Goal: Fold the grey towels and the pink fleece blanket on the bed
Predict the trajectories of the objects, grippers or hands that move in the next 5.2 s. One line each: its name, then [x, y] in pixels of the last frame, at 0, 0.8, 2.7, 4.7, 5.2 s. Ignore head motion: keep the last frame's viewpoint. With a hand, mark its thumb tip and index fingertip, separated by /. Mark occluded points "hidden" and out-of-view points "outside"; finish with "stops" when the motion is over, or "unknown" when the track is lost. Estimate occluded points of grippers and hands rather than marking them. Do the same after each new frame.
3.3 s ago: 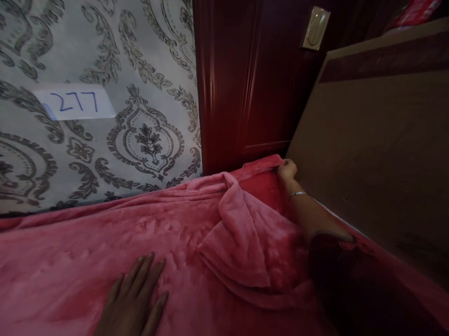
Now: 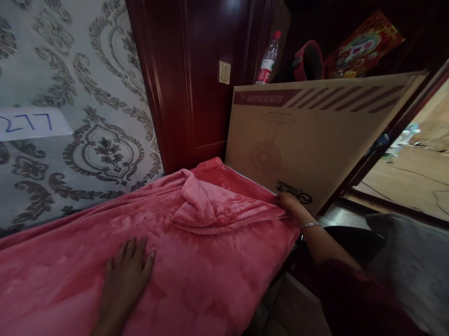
pink fleece blanket: [168, 252] [161, 257] [176, 243] [164, 264] [171, 259]
right hand: [276, 198]/[274, 199] [226, 170]/[224, 163] [241, 182]/[241, 173] unknown

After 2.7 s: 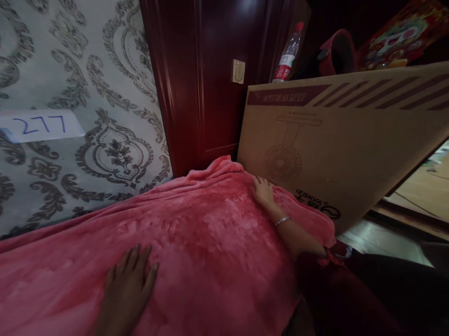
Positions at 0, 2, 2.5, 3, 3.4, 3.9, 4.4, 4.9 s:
pink fleece blanket: [182, 252] [168, 274] [177, 267] [188, 266] [187, 283] [162, 301] stops

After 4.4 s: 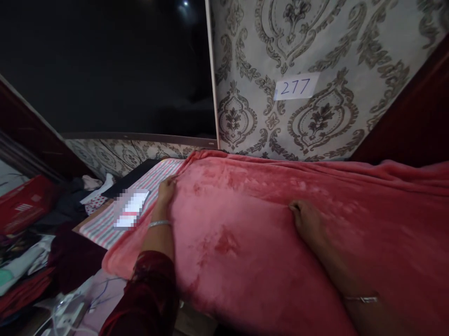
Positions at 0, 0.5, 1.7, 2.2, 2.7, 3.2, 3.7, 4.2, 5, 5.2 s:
pink fleece blanket: [288, 238] [290, 236] [286, 240] [286, 240] [288, 240] [290, 244] [298, 247] [293, 245] [319, 246] [320, 247]
left hand: [176, 181]/[178, 176] [178, 183]/[178, 178] [165, 177]/[165, 178] [168, 178]/[167, 181] [159, 175]/[160, 177] [153, 172]/[153, 173] [176, 182]/[172, 183] [292, 211]/[294, 204] [295, 195]/[287, 196] [295, 194]/[285, 194]
right hand: [292, 206]/[289, 211] [299, 208]/[293, 209] [292, 212]/[285, 209] [299, 210]/[293, 213] [307, 206]/[304, 211] [316, 208]/[313, 213] [301, 212]/[304, 220] [301, 206]/[297, 208] [418, 237]/[411, 215] [417, 235]/[411, 233]

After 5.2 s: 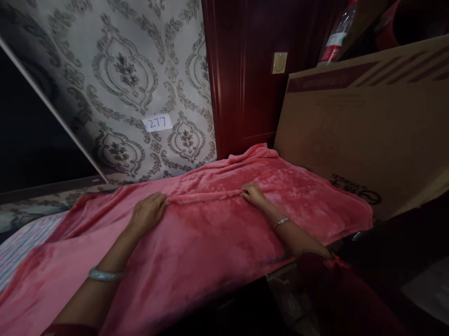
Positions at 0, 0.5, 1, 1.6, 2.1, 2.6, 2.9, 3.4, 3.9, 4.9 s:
pink fleece blanket: [200, 229] [195, 233] [186, 234] [192, 219] [196, 222] [189, 227] [188, 229] [182, 227] [162, 254] [173, 215]
left hand: [166, 202]/[165, 205] [151, 204]/[149, 209] [157, 217]/[158, 214] [223, 218]/[221, 224] [199, 195]/[199, 198] [185, 192]/[183, 196] [182, 190]/[182, 194] [165, 166]/[163, 173] [159, 172]/[157, 176] [118, 144]/[123, 144]
right hand: [241, 194]/[240, 194] [251, 183]/[251, 187] [226, 204]/[227, 208] [283, 173]/[283, 164] [318, 155]/[313, 152] [310, 155]/[304, 153] [317, 159]/[308, 154] [365, 103]/[350, 109] [295, 204]/[304, 214] outside

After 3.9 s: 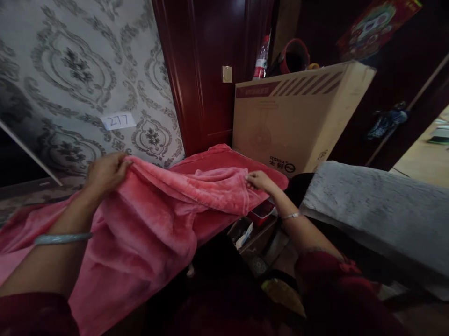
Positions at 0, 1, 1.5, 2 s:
pink fleece blanket: [140, 229] [148, 186] [172, 187] [184, 192]
left hand: [130, 162]/[128, 166] [92, 134]/[93, 137] [150, 142]/[144, 143] [192, 171]/[191, 172]
right hand: [242, 178]/[248, 183] [284, 81]/[285, 73] [243, 130]/[242, 126] [254, 167]/[252, 169]

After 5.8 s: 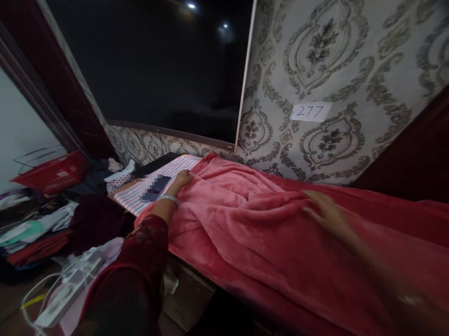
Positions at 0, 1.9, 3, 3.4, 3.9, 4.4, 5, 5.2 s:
pink fleece blanket: [281, 229] [301, 217] [294, 231] [293, 232] [300, 232] [323, 243] [334, 253] [337, 251]
left hand: [193, 177]/[192, 176] [208, 98]/[206, 97] [191, 236]/[188, 234] [185, 237]/[181, 227] [185, 229]/[182, 218] [179, 223]/[175, 212] [180, 207]/[177, 197] [182, 185]/[178, 177]
right hand: [299, 202]/[295, 192] [383, 145]/[387, 147] [236, 228]/[225, 226] [239, 253]/[227, 244] [261, 253]/[246, 230] [321, 250]/[305, 234] [330, 269]/[322, 257] [312, 274]/[307, 263]

